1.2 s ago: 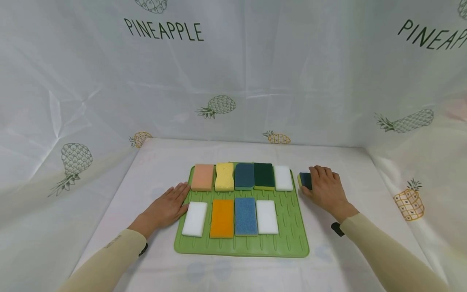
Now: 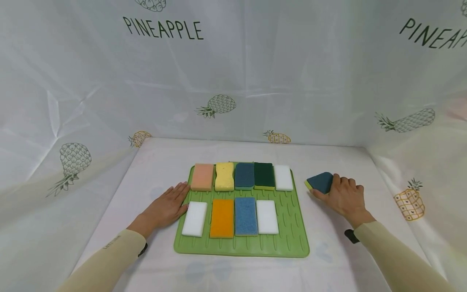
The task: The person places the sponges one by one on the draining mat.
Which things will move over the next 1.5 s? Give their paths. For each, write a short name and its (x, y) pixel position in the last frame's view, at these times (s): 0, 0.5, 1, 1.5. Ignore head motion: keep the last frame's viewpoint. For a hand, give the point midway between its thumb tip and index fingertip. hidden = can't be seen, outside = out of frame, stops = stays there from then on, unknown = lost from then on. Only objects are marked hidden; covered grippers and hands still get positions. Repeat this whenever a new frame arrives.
dark blue and yellow sponge: (321, 183) (316, 182) (300, 201) hidden
right hand: (328, 191) (326, 184) (306, 201) unknown

